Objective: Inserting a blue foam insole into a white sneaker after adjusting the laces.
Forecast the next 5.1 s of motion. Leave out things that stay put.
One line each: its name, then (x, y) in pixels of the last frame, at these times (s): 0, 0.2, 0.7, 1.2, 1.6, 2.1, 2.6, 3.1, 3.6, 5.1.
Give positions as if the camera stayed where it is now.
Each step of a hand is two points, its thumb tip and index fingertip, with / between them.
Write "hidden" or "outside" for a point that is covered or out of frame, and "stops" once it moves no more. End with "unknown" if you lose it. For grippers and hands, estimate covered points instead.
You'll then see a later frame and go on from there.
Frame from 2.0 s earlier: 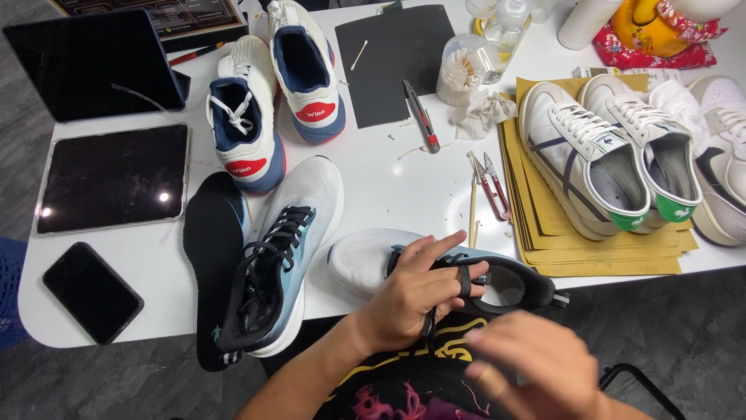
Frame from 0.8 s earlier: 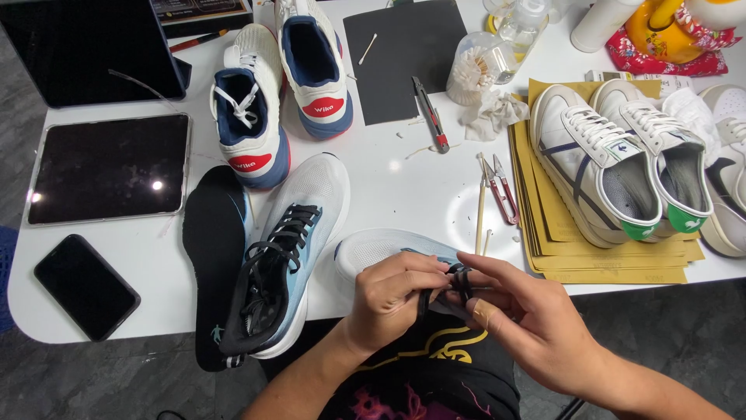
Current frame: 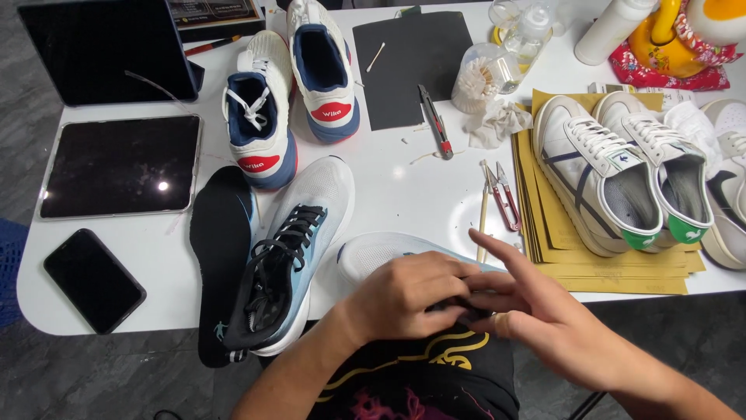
white and blue sneaker with black laces: (410, 254) (407, 247) (410, 245) (428, 261) (428, 261) (434, 262) (439, 264) (452, 273) (445, 268) (455, 273)
left hand: (455, 310)/(464, 292) (456, 306)/(457, 282) (466, 308)/(460, 274) (474, 288)/(468, 247) (481, 295)/(486, 264) (490, 300)/(485, 281) (492, 294)/(486, 285) (487, 300)/(482, 281) (471, 333)/(498, 292) (454, 291)/(466, 289)
right hand: (496, 326)/(466, 244) (512, 309)/(483, 230) (534, 267)/(479, 237) (545, 258)/(491, 233) (567, 258)/(492, 234) (520, 282)/(504, 246) (529, 258)/(515, 240) (542, 262)/(524, 214) (578, 313)/(534, 274) (498, 299)/(492, 296)

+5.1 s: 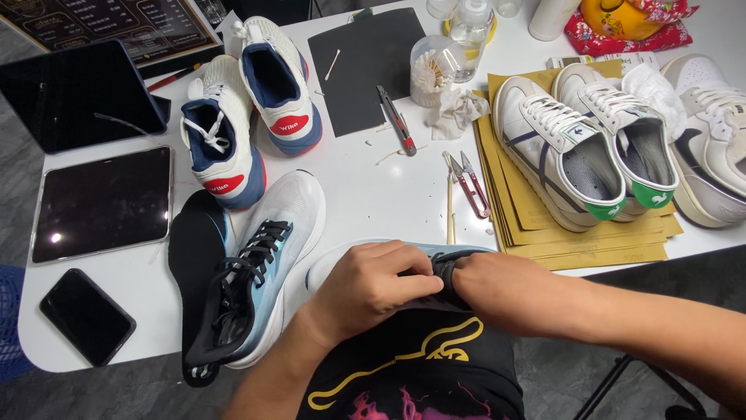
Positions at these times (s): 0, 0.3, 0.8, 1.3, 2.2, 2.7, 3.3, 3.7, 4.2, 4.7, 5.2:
white and blue sneaker with black laces: (429, 271) (405, 274) (421, 271) (338, 298) outside (97, 416) (159, 414) outside (156, 419) (191, 413) outside
white and blue sneaker with black laces: (261, 266) (261, 266) (261, 266) (261, 266) (261, 266) (284, 262) (321, 232) stops
blue foam insole with black top: (198, 278) (198, 278) (198, 278) (198, 278) (198, 278) (198, 278) (226, 276) (215, 254) (385, 347) (380, 352) (277, 342)
blue foam insole with black top: hidden hidden hidden hidden hidden hidden hidden (170, 234) (180, 297) stops
left hand: (422, 290)/(433, 287) (402, 306)/(383, 242) (387, 333)/(310, 294) (311, 351)/(339, 295) outside outside/(121, 354) outside/(164, 363) outside/(163, 376) outside/(159, 363) outside/(198, 354) outside/(229, 361)
right hand: (480, 291)/(474, 288) (461, 308)/(468, 302) (499, 318)/(511, 321) (423, 380)/(394, 334) outside (301, 351)/(288, 329) (204, 330)/(211, 289) (202, 309)/(215, 266) (381, 391)/(375, 365) outside/(356, 372) (278, 416)/(267, 368)

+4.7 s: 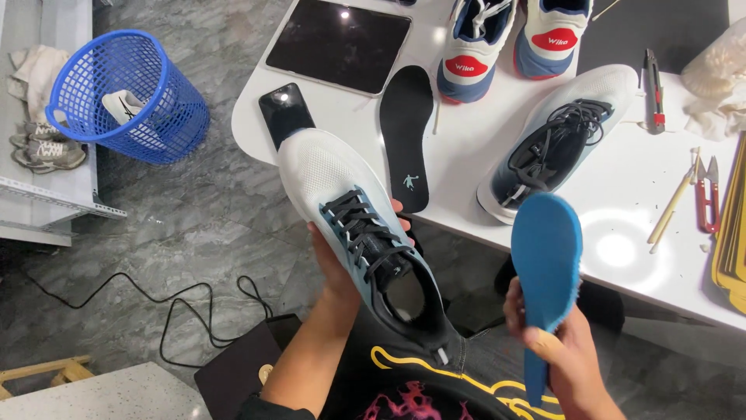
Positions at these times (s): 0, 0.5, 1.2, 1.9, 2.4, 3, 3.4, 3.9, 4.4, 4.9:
white and blue sneaker with black laces: (361, 239) (379, 253) (379, 240) (392, 266) (381, 288) (358, 277) (340, 251) (342, 250) (353, 247) (377, 182)
blue foam insole with black top: (544, 286) (433, 231) (412, 214) (395, 210) (453, 304) (478, 285) (514, 317) (524, 315) (502, 310) (567, 294)
left hand: (305, 228)/(382, 197) (326, 239)/(406, 217) (338, 256)/(383, 217) (361, 299)/(370, 257) (330, 260)/(397, 250) (298, 268)/(371, 226) (280, 264)/(345, 206) (302, 274)/(350, 212) (319, 267)/(362, 215) (338, 158)/(368, 148)
right hand: (528, 333)/(514, 290) (454, 278)/(475, 229) (445, 333)/(455, 316) (496, 314)/(482, 290) (489, 247)/(479, 226) (485, 317)/(494, 267) (528, 374)/(535, 304) (549, 363)/(546, 312) (533, 352)/(522, 313) (568, 340)/(576, 300)

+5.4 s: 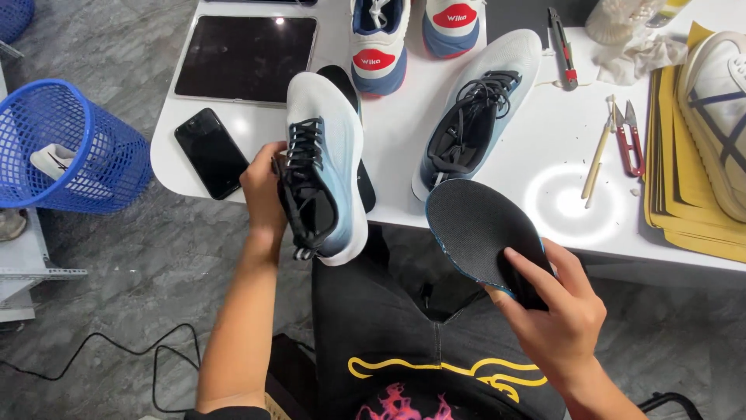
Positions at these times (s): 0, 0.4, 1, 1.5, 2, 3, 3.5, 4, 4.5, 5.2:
blue foam insole with black top: (495, 251) (489, 249) (500, 245) (500, 242) (498, 243) (495, 251) (498, 243) (497, 244) (497, 241) (502, 237)
left hand: (288, 149)/(280, 141) (443, 279)/(412, 244) (427, 249)/(426, 255) (440, 253)/(441, 237) (431, 251)/(434, 262) (450, 245)/(457, 247) (466, 258)/(466, 262) (472, 263)/(467, 269) stops
right hand: (490, 287)/(511, 247) (490, 280)/(513, 254) (496, 278)/(519, 252) (487, 277)/(515, 248) (490, 277)/(512, 253) (516, 288)/(512, 261) (512, 274)/(516, 253) stops

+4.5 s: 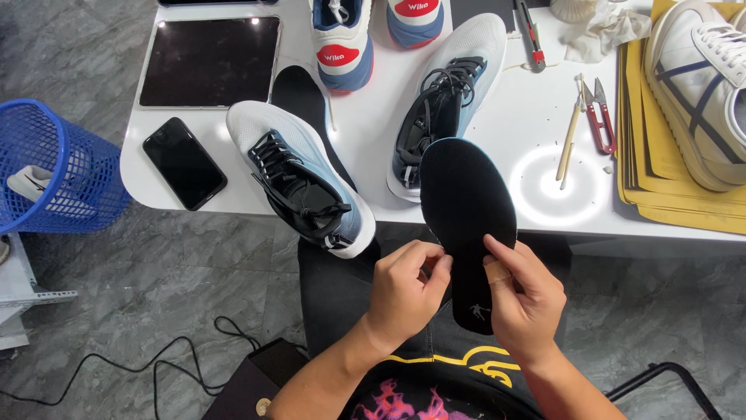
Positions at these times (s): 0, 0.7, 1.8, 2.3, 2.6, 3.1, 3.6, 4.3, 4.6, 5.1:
white and blue sneaker with black laces: (300, 177) (300, 177) (300, 177) (300, 177) (300, 177) (300, 177) (300, 177) (300, 177) (290, 171) (254, 212)
blue foam insole with black top: (471, 231) (476, 227) (473, 244) (478, 247) (470, 249) (430, 241) (463, 271) (455, 264) (411, 229) (353, 239)
left hand: (450, 258)/(443, 261) (450, 254)/(447, 260) (418, 222)/(417, 219) (422, 241)/(415, 265) (427, 237)/(433, 206) (379, 198)/(394, 225) (301, 252)/(296, 235) (256, 163)/(230, 140) (270, 209)/(286, 197) (264, 231)/(306, 214)
right hand: (488, 260)/(488, 237) (490, 258)/(492, 236) (493, 270)/(495, 246) (500, 270)/(502, 245) (493, 275)/(499, 246) (535, 263)/(529, 252) (477, 315)/(489, 271) (471, 313)/(473, 276) (426, 270)/(407, 226) (372, 274)/(342, 221)

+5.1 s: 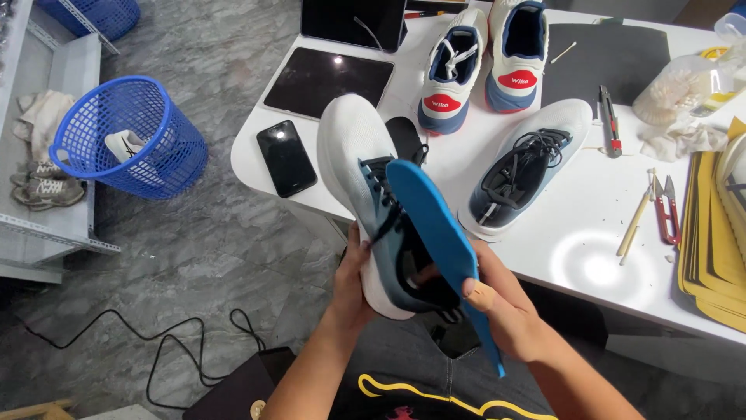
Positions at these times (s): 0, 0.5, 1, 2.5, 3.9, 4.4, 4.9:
white and blue sneaker with black laces: (375, 208) (412, 236) (389, 221) (396, 218) (413, 239) (420, 242) (407, 247)
blue foam insole with black top: (449, 251) (525, 240) (518, 339) (475, 316) (480, 314) (492, 316) (489, 295)
left hand: (357, 229)/(393, 224) (381, 272)/(380, 230) (366, 257)/(360, 225) (388, 283)/(354, 223) (401, 295)/(377, 246) (421, 308)/(388, 250) (406, 305)/(387, 257)
right hand: (469, 282)/(435, 235) (562, 275)/(499, 244) (561, 381)/(540, 352) (495, 344)/(476, 316) (477, 325)/(485, 320) (481, 319)/(484, 309) (476, 328)/(473, 307)

